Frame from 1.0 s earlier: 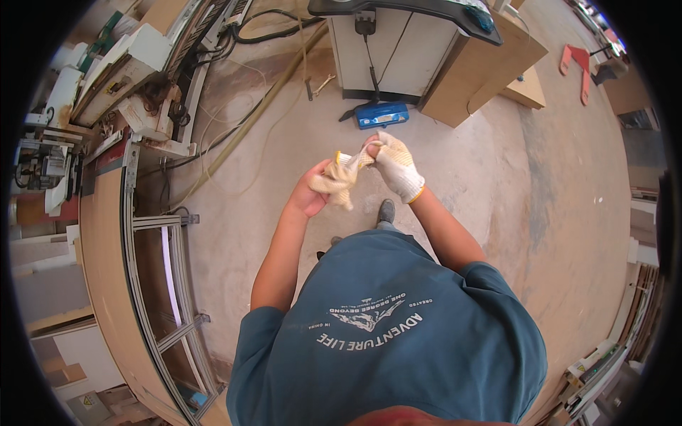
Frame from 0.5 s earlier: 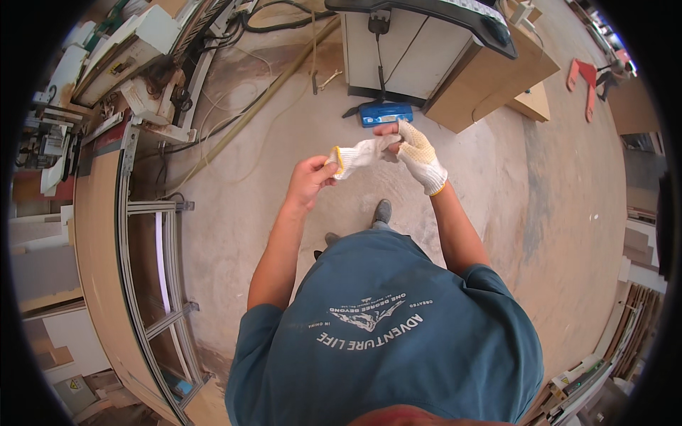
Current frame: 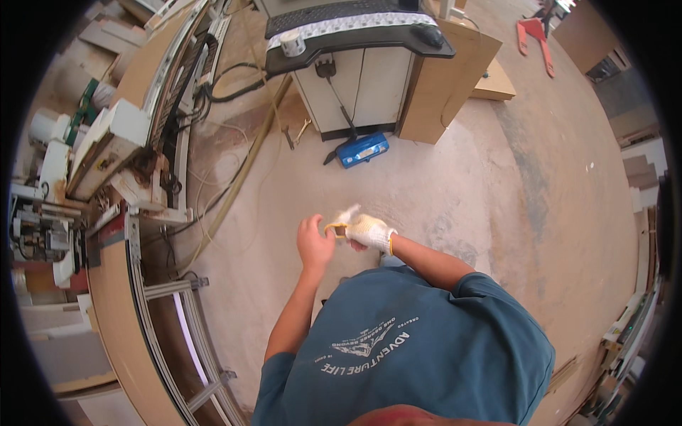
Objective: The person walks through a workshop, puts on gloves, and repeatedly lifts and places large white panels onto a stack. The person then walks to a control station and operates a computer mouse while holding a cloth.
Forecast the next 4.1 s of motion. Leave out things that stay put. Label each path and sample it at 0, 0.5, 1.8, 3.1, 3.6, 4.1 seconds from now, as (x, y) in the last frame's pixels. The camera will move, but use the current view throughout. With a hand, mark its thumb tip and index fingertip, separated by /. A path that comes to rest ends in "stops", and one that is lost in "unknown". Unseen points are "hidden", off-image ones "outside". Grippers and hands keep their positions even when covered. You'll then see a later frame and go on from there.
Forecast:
white label strip: (352, 23) (352, 23) (352, 23) (296, 254) (246, 299) (251, 288)
left hand: (329, 227)/(327, 220) (348, 202)/(353, 183) (388, 152)/(377, 154) (292, 352)/(275, 312) (223, 312)/(226, 296) (257, 275)/(260, 279)
right hand: (344, 230)/(347, 239) (350, 228)/(357, 225) (455, 50)/(449, 51) (315, 307)/(308, 304) (169, 150)/(166, 143) (427, 13)/(436, 13)

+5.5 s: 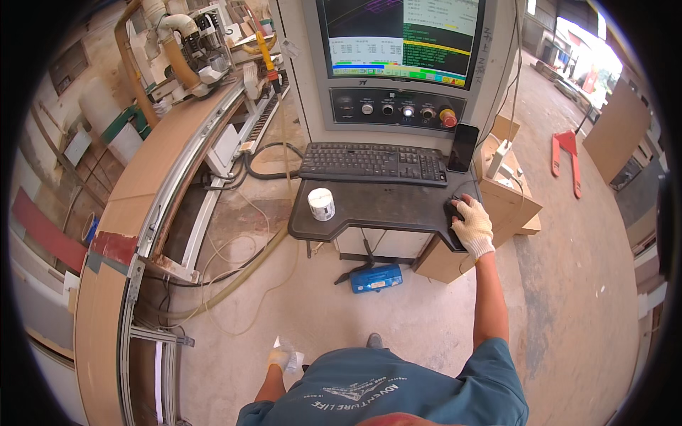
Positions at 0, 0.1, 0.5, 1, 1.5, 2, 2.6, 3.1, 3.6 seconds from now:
white label strip: (291, 359) (291, 357) (295, 362) (282, 360) (251, 380) (220, 343) (180, 378) (152, 424) outside
black and blue computer mouse: (454, 211) (454, 211) (454, 210) (456, 209) (455, 225) (455, 225) hidden hidden hidden
yellow air blow gun: (265, 55) (265, 55) (265, 55) (265, 55) (265, 55) (260, 36) (137, 262) (115, 313) (106, 370)
left hand: (291, 350)/(289, 354) (289, 351)/(287, 355) (288, 352)/(287, 355) (271, 362)/(269, 360) (243, 371)/(244, 371) (217, 357)/(217, 352) (194, 395)/(193, 393) outside outside
right hand: (457, 219)/(455, 203) (457, 219)/(455, 203) (457, 219)/(455, 204) (459, 221)/(461, 198) (314, 141)/(306, 127) (261, 51)/(265, 56) (146, 265)/(148, 264) (121, 315)/(122, 317) (110, 370)/(110, 372)

